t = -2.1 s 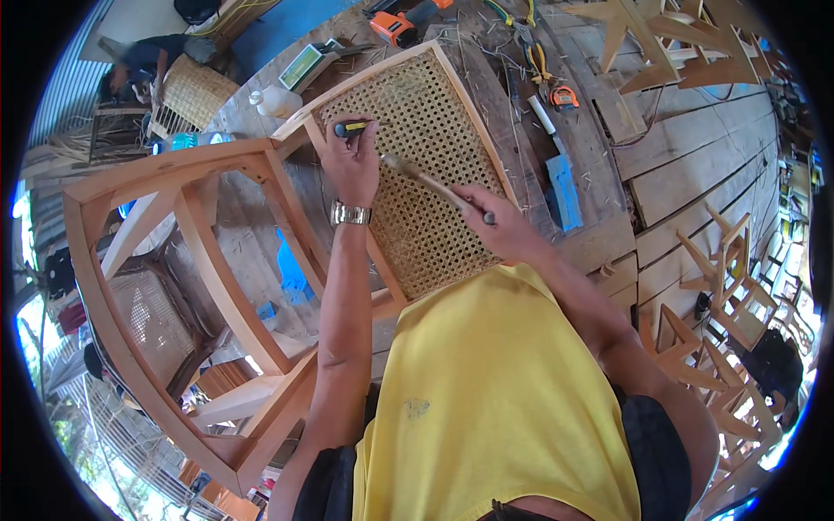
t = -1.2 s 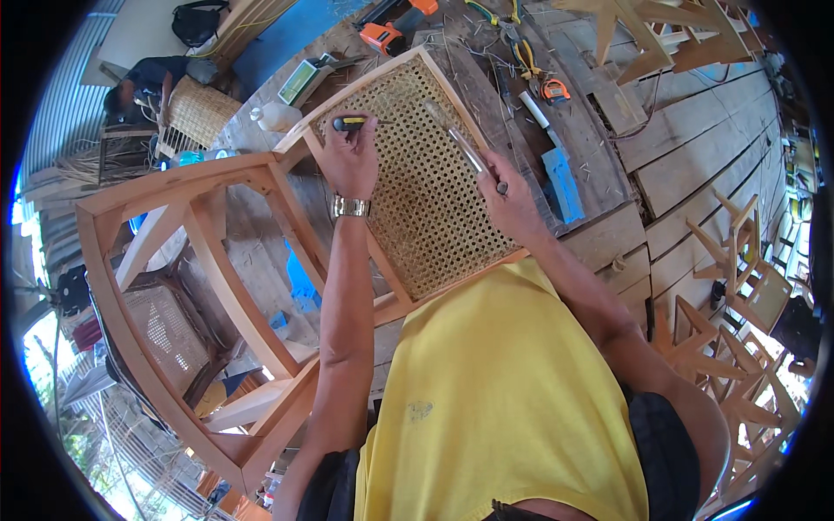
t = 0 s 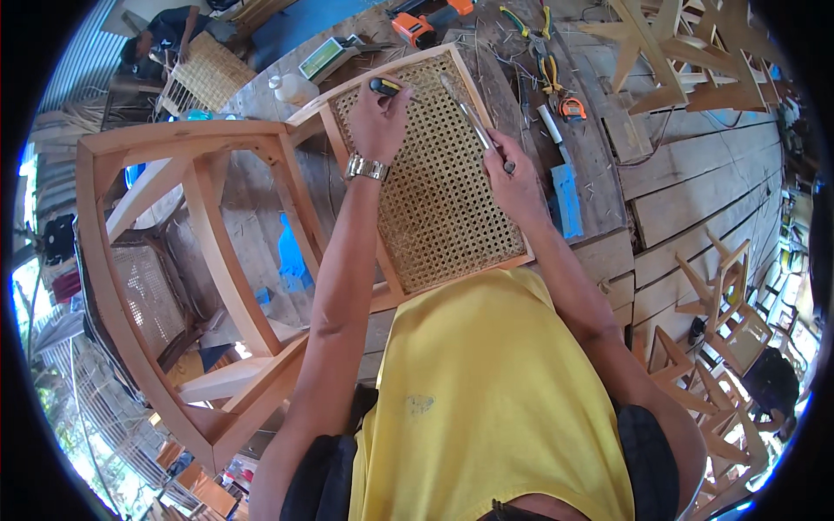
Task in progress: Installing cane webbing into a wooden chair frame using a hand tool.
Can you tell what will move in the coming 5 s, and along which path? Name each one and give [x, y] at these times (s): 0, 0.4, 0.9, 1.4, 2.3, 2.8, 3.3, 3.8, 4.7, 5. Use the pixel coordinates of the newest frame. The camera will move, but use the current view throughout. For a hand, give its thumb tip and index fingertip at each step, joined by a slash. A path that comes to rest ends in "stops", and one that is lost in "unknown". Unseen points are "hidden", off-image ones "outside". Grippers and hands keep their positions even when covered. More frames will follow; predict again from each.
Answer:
yellow and black screwdriver: [392, 89] [374, 105] [389, 158] [413, 190] [425, 226] [441, 206] [445, 212] [456, 204] [464, 213] [458, 223]
metal-handled hammer: [474, 124] [488, 135] [509, 179] [526, 213] [580, 209] [533, 248] [527, 259] [547, 223] [543, 233] [545, 244]
left hand: [411, 90]/[402, 86] [392, 104]/[381, 99] [402, 158]/[391, 151] [426, 193]/[418, 184] [435, 226]/[426, 216] [452, 207]/[441, 197] [460, 213]/[447, 204] [470, 208]/[460, 198] [477, 221]/[468, 210] [471, 227]/[462, 216]
right hand: [487, 150]/[487, 132] [503, 164]/[500, 146] [524, 207]/[520, 189] [541, 241]/[538, 222] [592, 243]/[592, 223] [561, 270]/[557, 244] [547, 290]/[537, 268] [559, 253]/[557, 231] [560, 263]/[555, 242] [563, 272]/[558, 250]

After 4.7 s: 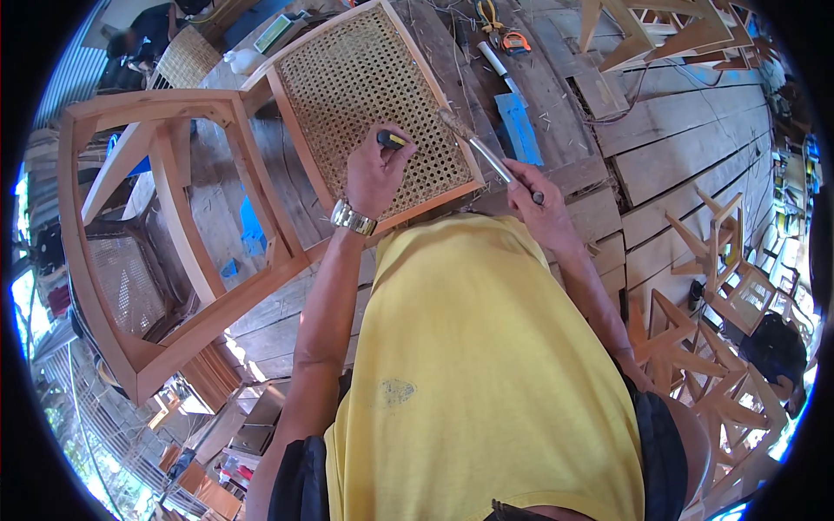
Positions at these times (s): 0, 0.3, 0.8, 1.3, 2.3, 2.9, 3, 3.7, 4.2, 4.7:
yellow and black screwdriver: [399, 142] [389, 148] [404, 176] [410, 182] [396, 163] [410, 167] [396, 163] [389, 136] [373, 132] [370, 117]
metal-handled hammer: [487, 155] [493, 167] [475, 226] [475, 222] [466, 216] [471, 209] [473, 210] [480, 163] [476, 177] [440, 187]
left hand: [412, 148]/[403, 138] [404, 151]/[392, 141] [414, 177]/[404, 168] [420, 184]/[409, 174] [408, 162]/[396, 153] [418, 171]/[409, 162] [409, 166]/[399, 158] [402, 138]/[389, 130] [385, 130]/[372, 122] [383, 116]/[372, 112]
right hand: [512, 185]/[504, 165] [517, 196]/[510, 174] [509, 238]/[496, 220] [498, 251]/[487, 234] [498, 239]/[488, 217] [497, 238]/[487, 218] [507, 237]/[500, 217] [502, 194]/[498, 171] [508, 201]/[500, 178] [466, 205]/[456, 185]

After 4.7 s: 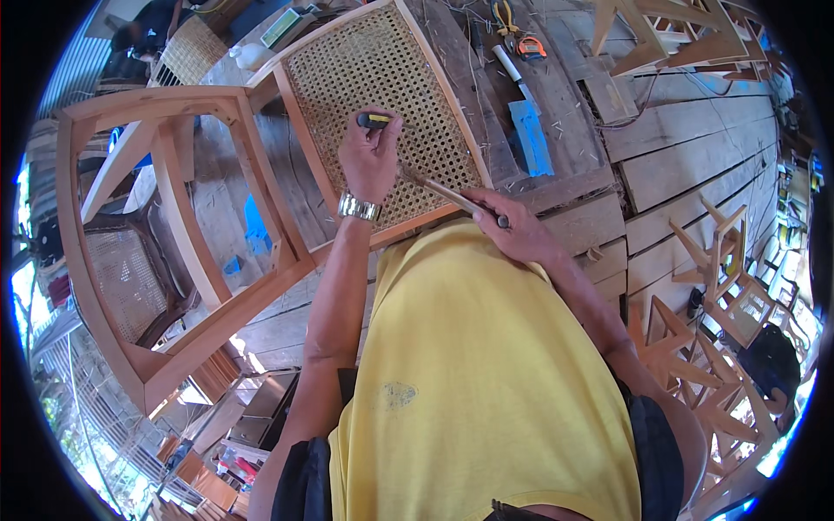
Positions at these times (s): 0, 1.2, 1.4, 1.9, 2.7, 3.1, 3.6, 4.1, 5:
yellow and black screwdriver: [383, 121] [383, 103] [375, 94] [374, 89] [373, 77] [369, 73] [335, 59] [348, 51] [349, 37]
metal-handled hammer: [451, 195] [445, 169] [448, 161] [443, 154] [436, 144] [434, 121] [467, 117] [444, 113] [402, 86]
left hand: [396, 120]/[385, 116] [397, 100]/[387, 96] [392, 91]/[380, 88] [388, 88]/[377, 86] [385, 76]/[374, 73] [384, 71]/[372, 68] [354, 55]/[342, 54] [362, 48]/[350, 47] [361, 35]/[351, 35]
right hand: [477, 215]/[468, 193] [471, 188]/[462, 167] [474, 183]/[466, 162] [467, 176]/[460, 156] [457, 165]/[450, 145] [456, 146]/[451, 127] [482, 144]/[477, 126] [468, 137]/[463, 121] [416, 104]/[413, 94]

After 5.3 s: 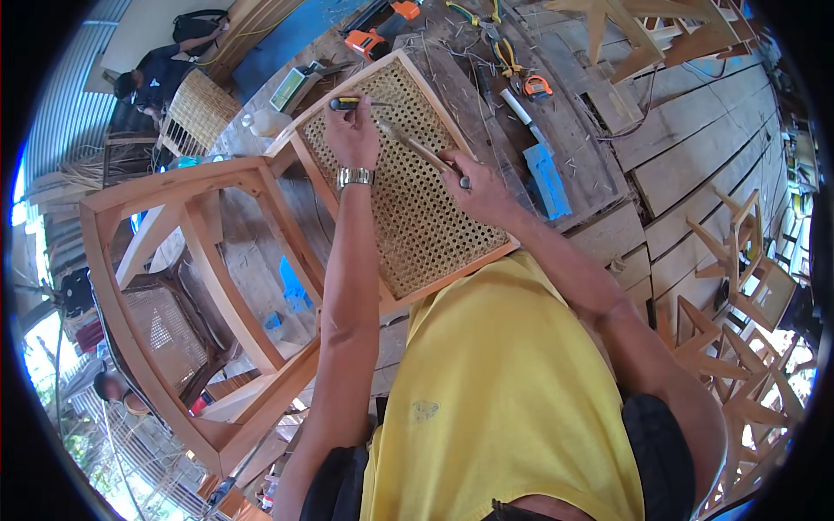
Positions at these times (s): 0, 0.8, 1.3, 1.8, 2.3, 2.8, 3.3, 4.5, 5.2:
yellow and black screwdriver: [354, 103] [350, 91] [341, 84] [344, 80] [327, 157] [422, 203] [447, 195] [351, 207] [376, 176]
metal-handled hammer: [422, 151] [407, 149] [402, 130] [397, 125] [601, 150] [551, 226] [539, 215] [506, 223] [470, 192]
left hand: [364, 100]/[354, 98] [361, 88]/[349, 89] [355, 76]/[344, 79] [355, 74]/[345, 74] [337, 148]/[328, 143] [440, 203]/[432, 197] [462, 197]/[453, 191] [364, 202]/[356, 200] [390, 175]/[382, 174]
right hand: [447, 172]/[441, 157] [426, 166]/[418, 150] [423, 148]/[417, 133] [412, 137]/[410, 125] [614, 180]/[609, 160] [574, 252]/[567, 232] [565, 243]/[556, 225] [527, 252]/[519, 232] [486, 221]/[481, 201]

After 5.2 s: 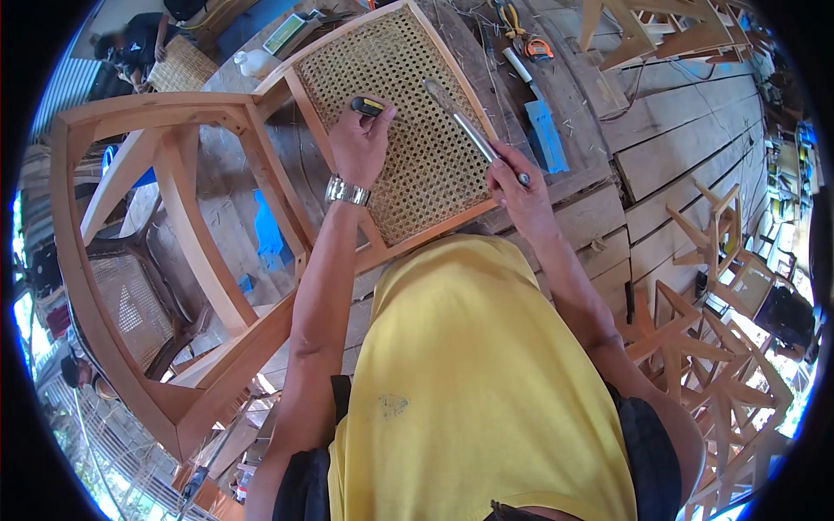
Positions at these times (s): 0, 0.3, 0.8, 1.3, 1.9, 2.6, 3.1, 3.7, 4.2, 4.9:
yellow and black screwdriver: [377, 109] [374, 111] [399, 109] [348, 203] [337, 92] [349, 75] [336, 68] [328, 58] [349, 71] [367, 89]
metal-handled hammer: [474, 133] [485, 142] [481, 135] [553, 159] [457, 144] [420, 123] [412, 117] [424, 98] [472, 98] [459, 101]
left hand: [391, 109]/[383, 108] [392, 108]/[383, 108] [415, 112]/[407, 110] [349, 195]/[346, 196] [350, 84]/[340, 87] [363, 72]/[355, 72] [353, 61]/[342, 64] [344, 52]/[336, 52] [362, 70]/[350, 68] [381, 87]/[370, 82]
right hand: [491, 162]/[485, 143] [505, 168]/[496, 150] [501, 162]/[492, 142] [571, 188]/[564, 169] [482, 166]/[470, 148] [436, 145]/[426, 132] [437, 135]/[429, 122] [446, 118]/[438, 105] [494, 123]/[486, 109] [481, 128]/[473, 110]

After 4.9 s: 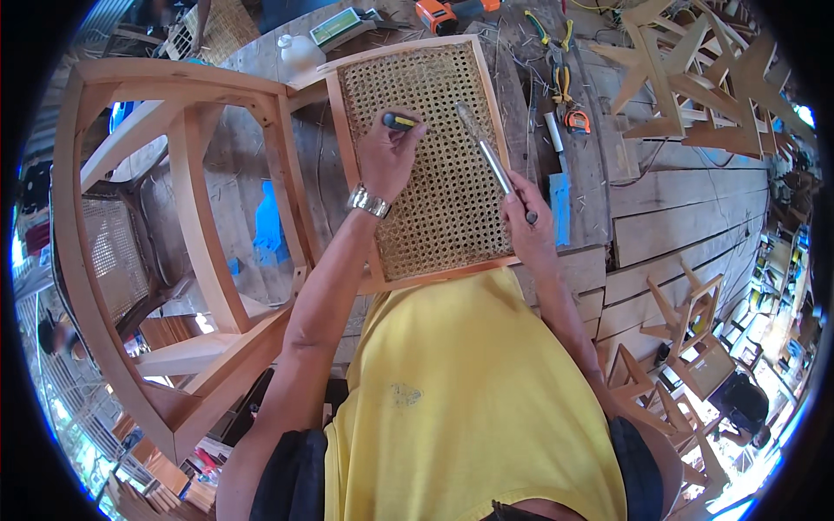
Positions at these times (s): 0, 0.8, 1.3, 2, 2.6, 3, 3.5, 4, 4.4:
yellow and black screwdriver: [409, 124] [396, 118] [401, 139] [401, 132] [411, 120] [402, 133] [401, 128] [409, 134] [409, 139]
metal-handled hammer: [494, 162] [449, 199] [473, 214] [452, 215] [473, 173] [490, 177] [463, 199] [475, 200] [510, 192]
left hand: [424, 125]/[415, 117] [414, 121]/[406, 115] [416, 140]/[406, 133] [418, 133]/[409, 127] [425, 126]/[415, 119] [420, 135]/[409, 127] [418, 130]/[408, 121] [425, 137]/[417, 128] [428, 142]/[420, 134]
right hand: [506, 195]/[504, 173] [468, 217]/[464, 197] [491, 238]/[486, 217] [471, 235]/[468, 211] [494, 202]/[492, 180] [503, 211]/[500, 189] [481, 225]/[478, 202] [487, 228]/[484, 206] [520, 222]/[519, 202]

